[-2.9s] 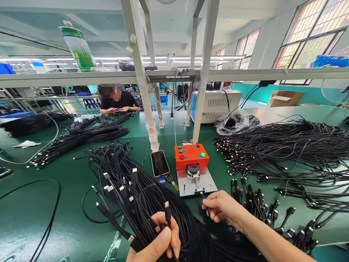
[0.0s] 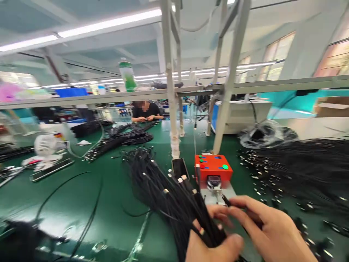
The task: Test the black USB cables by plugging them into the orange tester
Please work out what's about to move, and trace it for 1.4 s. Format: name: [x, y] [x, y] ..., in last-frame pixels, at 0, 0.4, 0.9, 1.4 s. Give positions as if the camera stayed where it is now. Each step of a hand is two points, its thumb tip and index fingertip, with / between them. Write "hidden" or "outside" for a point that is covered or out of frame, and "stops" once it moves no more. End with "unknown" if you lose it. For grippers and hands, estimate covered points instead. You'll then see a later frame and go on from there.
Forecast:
black USB cable: [233, 210] [239, 229] [232, 230] [231, 230]
left hand: [242, 240]/[229, 214] [199, 226]/[201, 225] [202, 224]/[203, 223] [191, 216]/[195, 211]
right hand: [232, 211]/[229, 205] [233, 214]/[232, 224] [224, 210]/[227, 221] [223, 209]/[225, 218]

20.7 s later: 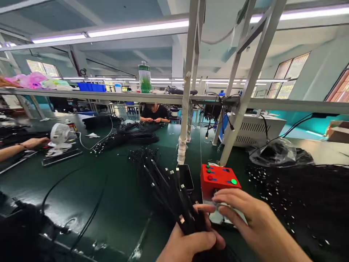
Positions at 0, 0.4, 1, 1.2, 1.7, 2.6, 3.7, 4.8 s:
bundle of black USB cables: hidden [182, 208] [184, 216] [184, 216] [184, 215] [185, 215] hidden [185, 217]
black USB cable: hidden [249, 248] outside outside outside outside hidden hidden
black USB cable: hidden hidden hidden hidden hidden hidden [234, 234] outside
right hand: [226, 202]/[216, 193] [262, 215]/[254, 217] [237, 234]/[237, 250] [233, 234]/[236, 250] [228, 228]/[231, 240] [229, 228]/[230, 240] [246, 201]/[233, 196] [227, 228]/[228, 240]

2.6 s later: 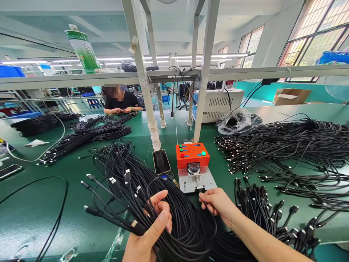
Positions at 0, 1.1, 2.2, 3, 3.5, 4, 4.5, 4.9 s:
black USB cable: hidden [188, 203] [204, 220] [203, 217] [204, 217] hidden hidden hidden
black USB cable: hidden hidden hidden hidden hidden hidden [224, 210] [221, 225]
right hand: [199, 193]/[201, 202] [198, 170]/[190, 169] [198, 194]/[200, 202] [199, 190]/[200, 199] [198, 190]/[199, 199] unknown

